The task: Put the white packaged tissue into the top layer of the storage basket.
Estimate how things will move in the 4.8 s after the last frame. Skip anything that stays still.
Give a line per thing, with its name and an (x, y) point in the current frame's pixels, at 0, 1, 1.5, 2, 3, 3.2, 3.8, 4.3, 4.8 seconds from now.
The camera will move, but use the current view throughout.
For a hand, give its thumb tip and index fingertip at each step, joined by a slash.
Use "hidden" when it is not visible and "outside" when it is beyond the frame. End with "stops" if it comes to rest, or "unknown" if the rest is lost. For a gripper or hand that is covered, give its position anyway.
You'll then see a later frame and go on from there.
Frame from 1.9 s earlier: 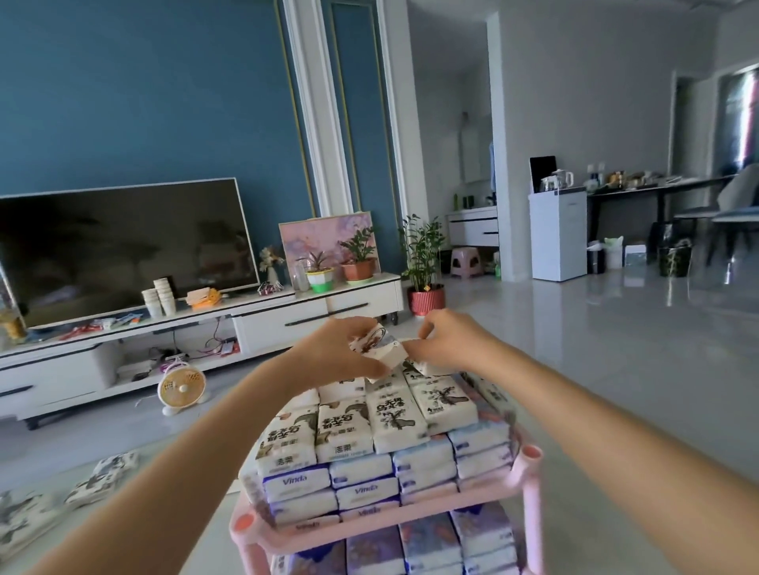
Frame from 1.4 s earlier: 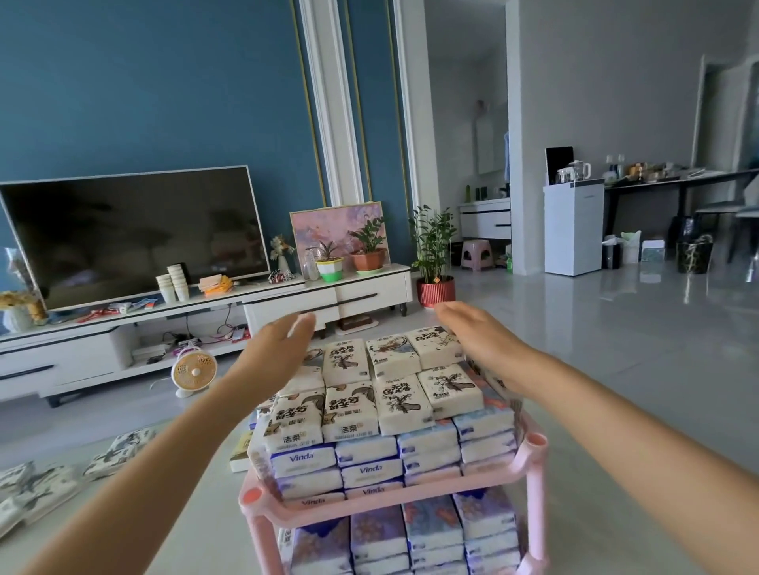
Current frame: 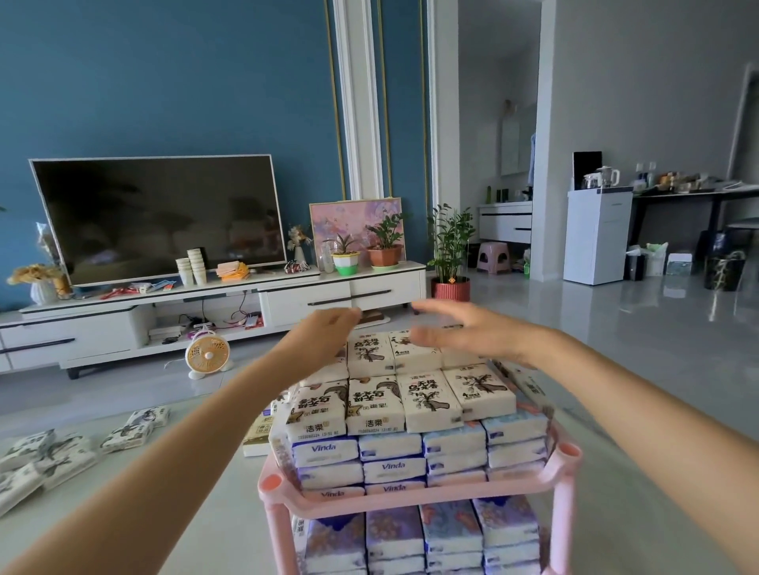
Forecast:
white tissue pack with dark figure: hidden hidden hidden hidden hidden hidden (9, 500) outside (110, 352)
white tissue pack with dark figure: hidden hidden hidden hidden hidden hidden (78, 467) (78, 441) (383, 326)
left hand: (358, 307)/(365, 326) (185, 433)/(207, 438) outside outside outside (4, 500)/outside (22, 505)/(1, 495) outside/(6, 451) (129, 356)/(102, 352)
right hand: (401, 328)/(403, 302) (504, 333)/(468, 329) outside outside (42, 509)/(50, 480) (56, 492)/(60, 453) (27, 513)/(26, 501) outside/(13, 464) (306, 331)/(342, 299)

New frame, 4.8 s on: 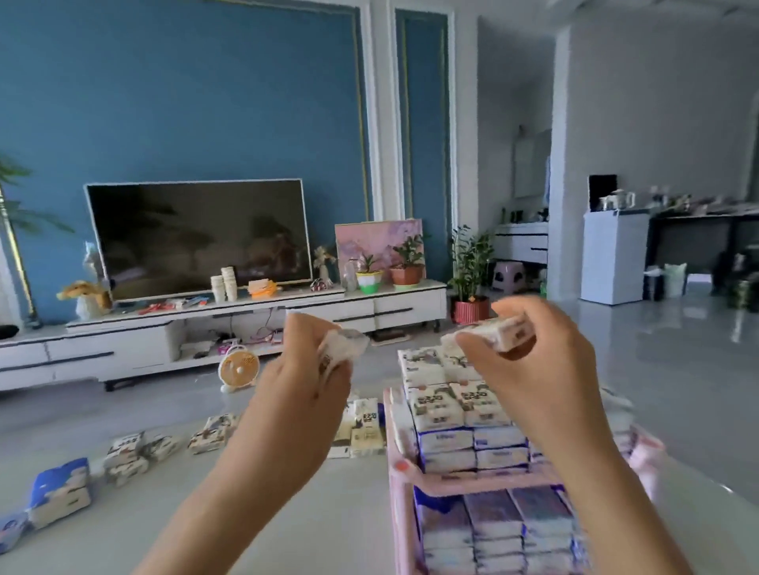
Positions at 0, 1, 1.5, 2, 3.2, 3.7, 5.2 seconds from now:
white tissue pack with dark figure: (340, 349) (454, 395) (448, 394) (433, 395) (437, 389) stops
white tissue pack with dark figure: (492, 336) (502, 388) (473, 393) (472, 391) (474, 383) stops
left hand: (339, 353)/(336, 348) (460, 400)/(454, 363) (459, 389)/(432, 351) (419, 331)/(405, 346) (412, 332)/(409, 351) (409, 329)/(403, 357) (405, 329)/(402, 343)
right hand: (454, 337)/(481, 313) (512, 386)/(527, 322) (502, 403)/(482, 376) (500, 392)/(478, 367) (498, 385)/(481, 368) (581, 328)/(560, 347) (498, 365)/(480, 335)

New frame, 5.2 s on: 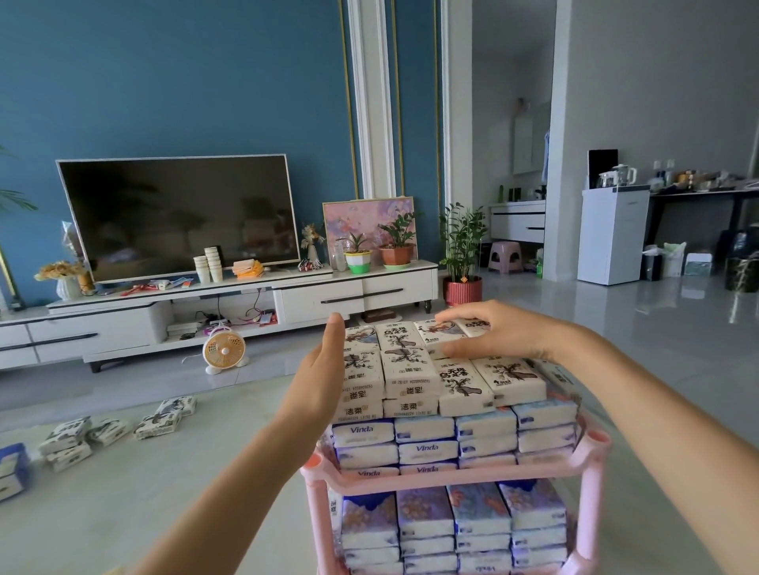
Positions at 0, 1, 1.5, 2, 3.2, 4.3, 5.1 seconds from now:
white tissue pack with floral print: hidden hidden hidden (252, 404) (152, 420) (405, 418) (472, 369)
white tissue pack with leaf print: hidden hidden (322, 396) (322, 396) (234, 384) (526, 387) (557, 313)
left hand: (327, 307)/(336, 323) (334, 310)/(341, 328) (170, 420)/(202, 427) (180, 471)/(193, 459) (117, 412)/(113, 393) (497, 528)/(415, 355) (532, 373)/(477, 313)
right hand: (435, 348)/(424, 314) (480, 354)/(454, 309) (254, 462)/(222, 410) (237, 441)/(235, 439) (151, 395)/(192, 380) (545, 366)/(511, 341) (566, 318)/(566, 285)

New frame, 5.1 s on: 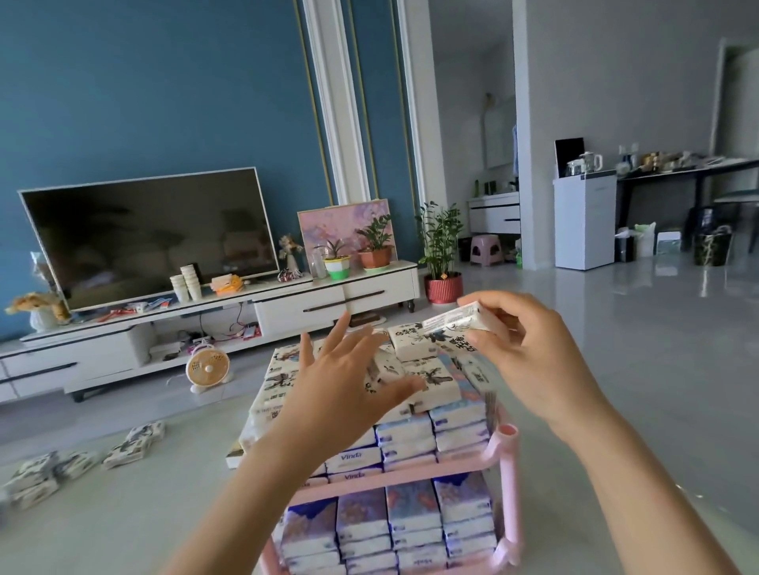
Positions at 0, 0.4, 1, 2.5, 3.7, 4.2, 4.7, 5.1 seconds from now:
white tissue pack with leaf print: (463, 320) (439, 364) (432, 364) (422, 365) (428, 367) stops
left hand: (426, 382)/(394, 325) (410, 387)/(391, 342) (410, 295)/(396, 310) (265, 320)/(283, 345) (423, 303)/(397, 319) (428, 305)/(404, 341) (421, 298)/(398, 337) (392, 387)/(390, 339)
right hand: (462, 326)/(456, 297) (431, 379)/(405, 347) (427, 393)/(427, 337) (408, 317)/(410, 309) (433, 396)/(449, 369) (437, 397)/(455, 362) (429, 401)/(446, 359) (419, 394)/(421, 330)

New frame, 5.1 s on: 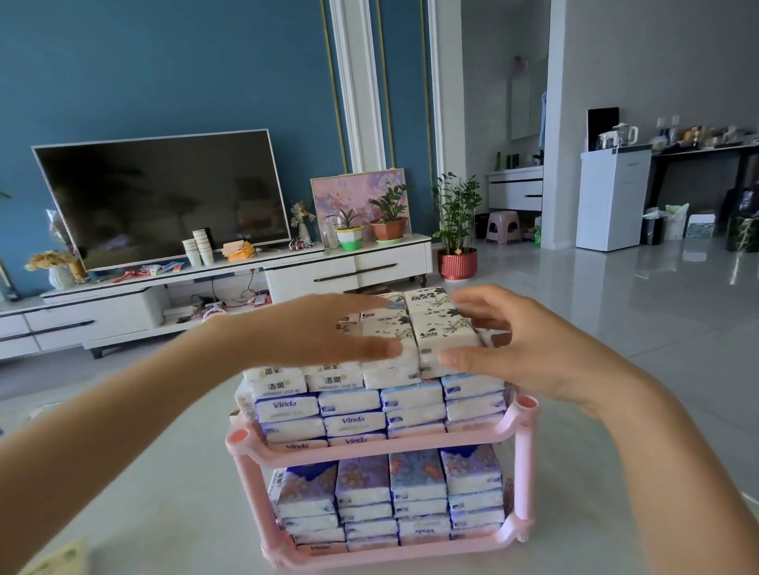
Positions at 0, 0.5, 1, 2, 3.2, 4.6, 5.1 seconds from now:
white tissue pack with brown illustration: (129, 406) (129, 406) (129, 406) (137, 406) (191, 313) (287, 311) (287, 311)
white tissue pack with curved illustration: (150, 390) (150, 390) (150, 390) (146, 392) (236, 284) (335, 303) (335, 303)
left hand: (403, 347)/(402, 298) (353, 303)/(356, 262) (37, 473)/(58, 440) outside/(19, 499) (209, 268)/(221, 268) (208, 255)/(228, 281) outside
right hand: (432, 356)/(437, 289) (448, 310)/(451, 265) outside/(64, 504) (105, 422)/(127, 382) (207, 255)/(234, 232) (302, 252)/(318, 241) outside

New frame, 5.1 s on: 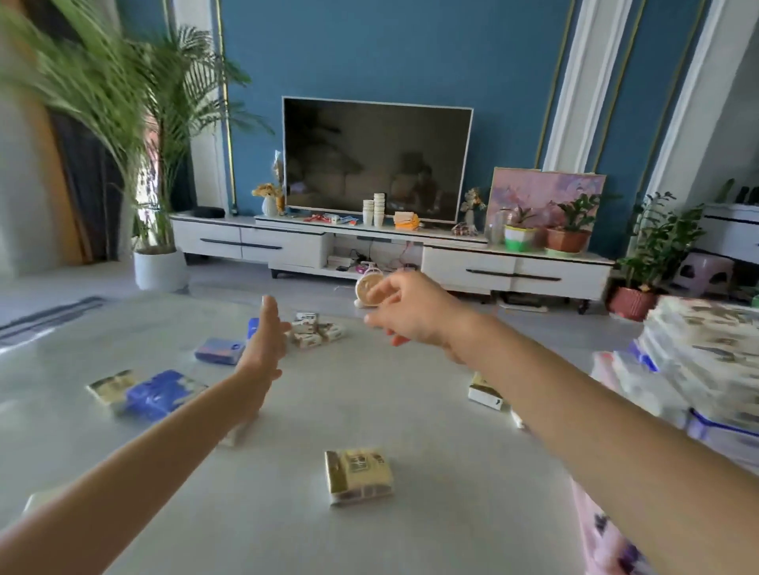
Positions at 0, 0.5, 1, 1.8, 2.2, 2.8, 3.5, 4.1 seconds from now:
white tissue pack with brown print: (306, 322) (300, 323) (319, 333) (428, 432) (481, 368) outside outside outside
white tissue pack with blue and black print: (330, 332) (326, 330) (337, 336) (484, 512) (487, 513) outside outside outside
white tissue pack with dark brown drawing: (307, 339) (307, 339) (342, 381) (440, 498) (429, 490) stops
left hand: (273, 298)/(294, 325) (291, 316)/(286, 305) (321, 315)/(315, 318) (441, 466)/(437, 399) (539, 444)/(512, 344) outside outside outside/(742, 264)
right hand: (363, 317)/(364, 300) (307, 341)/(322, 316) (292, 340)/(320, 322) (449, 518)/(491, 490) outside/(492, 492) outside outside outside

